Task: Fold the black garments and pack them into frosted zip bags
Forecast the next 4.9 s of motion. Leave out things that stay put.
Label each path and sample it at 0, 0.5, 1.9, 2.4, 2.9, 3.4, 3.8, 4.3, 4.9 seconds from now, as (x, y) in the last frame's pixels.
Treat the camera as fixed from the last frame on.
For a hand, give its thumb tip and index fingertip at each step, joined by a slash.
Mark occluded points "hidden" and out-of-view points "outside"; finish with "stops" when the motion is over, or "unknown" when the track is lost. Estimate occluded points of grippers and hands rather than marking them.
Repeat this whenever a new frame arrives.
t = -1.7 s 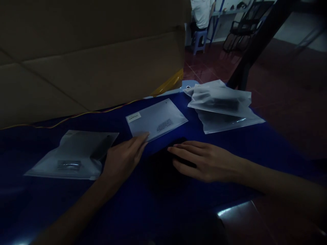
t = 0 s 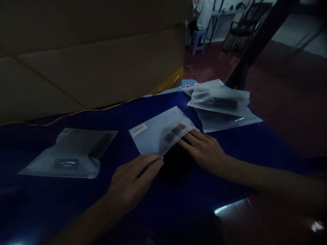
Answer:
frosted zip bag: (161, 133) (160, 133) (163, 137) (175, 136) (185, 144) (178, 140) (170, 132) (166, 132) (172, 157)
black garment: (175, 158) (173, 154) (168, 148) (172, 141) (183, 147) (174, 140) (167, 134) (162, 134) hidden
left hand: (157, 165)/(165, 159) (160, 163)/(167, 160) (160, 162)/(170, 156) (145, 152)/(165, 144) (169, 172)/(181, 161) (153, 162)/(172, 151) (154, 156)/(168, 144) (149, 155)/(167, 145) (168, 168)/(164, 135)
right hand: (188, 143)/(171, 134) (185, 145)/(169, 138) (177, 158)/(167, 149) (174, 166)/(171, 154) (182, 197)/(174, 189) (185, 161)/(179, 160) (193, 136)/(191, 141) (195, 133)/(189, 126) (177, 183)/(165, 141)

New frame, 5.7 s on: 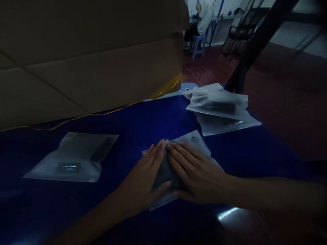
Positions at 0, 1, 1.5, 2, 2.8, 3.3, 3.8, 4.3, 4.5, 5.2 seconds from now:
frosted zip bag: (176, 170) (227, 152) (255, 151) stops
frosted zip bag: (75, 158) (90, 148) (120, 144) (135, 145) (137, 144) (156, 130) (157, 129) (154, 129) (152, 129) (156, 130)
left hand: (171, 181)/(166, 144) (142, 148)/(133, 124) (139, 157)/(154, 134) (153, 157)/(161, 154) (159, 156)/(164, 159) (138, 145)/(140, 148) (142, 151)/(139, 149) (143, 146)/(143, 143) (142, 145)/(144, 146) (150, 150)/(151, 148)
right hand: (170, 195)/(164, 158) (195, 161)/(192, 145) (216, 155)/(213, 147) (181, 158)/(174, 148) (178, 154)/(177, 157) (195, 140)/(192, 143) (197, 136)/(193, 139) (193, 136)/(190, 135) (182, 145)/(176, 136) (173, 162)/(164, 155)

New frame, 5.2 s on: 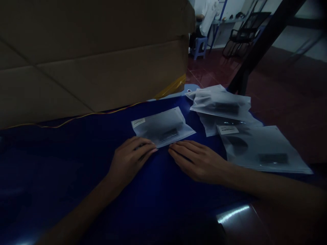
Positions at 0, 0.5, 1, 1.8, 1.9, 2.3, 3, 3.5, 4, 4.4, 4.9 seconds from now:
frosted zip bag: (162, 128) (163, 129) (164, 135) (166, 138) (167, 139) (172, 141) (161, 129) (157, 115) stops
black garment: hidden hidden (163, 135) (164, 141) (166, 142) (169, 148) (169, 171) (171, 153) (173, 156) (173, 155) (174, 151)
left hand: (155, 148)/(157, 147) (156, 150)/(156, 146) (157, 154)/(161, 157) (165, 163)/(181, 154) (165, 163)/(180, 155) (170, 164)/(172, 139) (157, 149)/(158, 129) (149, 140)/(153, 125) (167, 169)/(159, 128) (166, 164)/(159, 128) (162, 157)/(161, 128)
right hand: (178, 161)/(169, 153) (179, 159)/(168, 149) (178, 158)/(166, 148) (175, 155)/(162, 149) (176, 154)/(167, 150) (175, 158)/(170, 156) (172, 186)/(170, 186) (175, 171)/(167, 155) (180, 145)/(176, 144) (187, 135)/(182, 120) (173, 182)/(166, 161)

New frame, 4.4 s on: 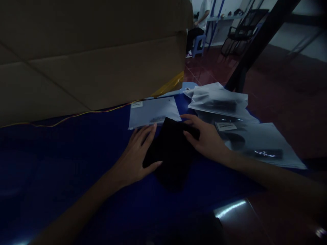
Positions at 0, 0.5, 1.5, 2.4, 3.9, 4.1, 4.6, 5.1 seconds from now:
black garment: (171, 152) (172, 149) (162, 142) (162, 143) (165, 154) (164, 154) (163, 155) (162, 159)
left hand: (164, 161)/(156, 125) (160, 154)/(158, 126) (144, 152)/(130, 158) (135, 135)/(134, 132) (150, 170)/(165, 150) (148, 182)/(162, 163) (156, 163)/(158, 136) (147, 170)/(153, 139)
right hand: (185, 132)/(180, 118) (171, 179)/(164, 158) (198, 133)/(188, 117) (188, 134)/(182, 122) (185, 152)/(176, 139) (182, 152)/(174, 140) (183, 167)/(171, 135) unknown

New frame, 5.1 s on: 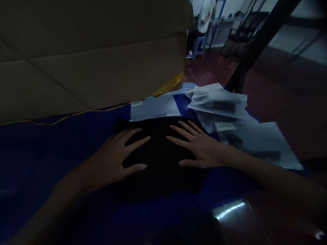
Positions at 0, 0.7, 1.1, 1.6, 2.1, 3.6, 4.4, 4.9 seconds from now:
black garment: (160, 158) (160, 158) (159, 157) (159, 157) (159, 157) (161, 140) stops

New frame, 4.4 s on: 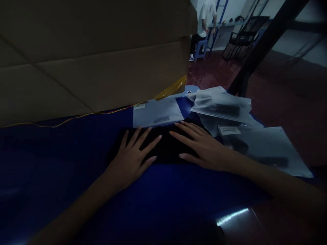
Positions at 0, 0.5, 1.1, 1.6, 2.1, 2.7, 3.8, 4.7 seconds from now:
black garment: (162, 145) (162, 145) (163, 145) (163, 145) (166, 144) (169, 142) (162, 150) (166, 151)
left hand: (156, 156)/(161, 137) (155, 157)/(161, 137) (155, 157)/(161, 137) (156, 158)/(161, 137) (142, 146)/(153, 132) (145, 145)/(148, 126) (151, 153)/(149, 126) unknown
right hand: (181, 154)/(171, 133) (181, 159)/(170, 137) (182, 159)/(171, 136) (185, 141)/(175, 133) (187, 137)/(192, 125) (197, 131)/(194, 125) (180, 178)/(159, 165) (181, 156)/(167, 141)

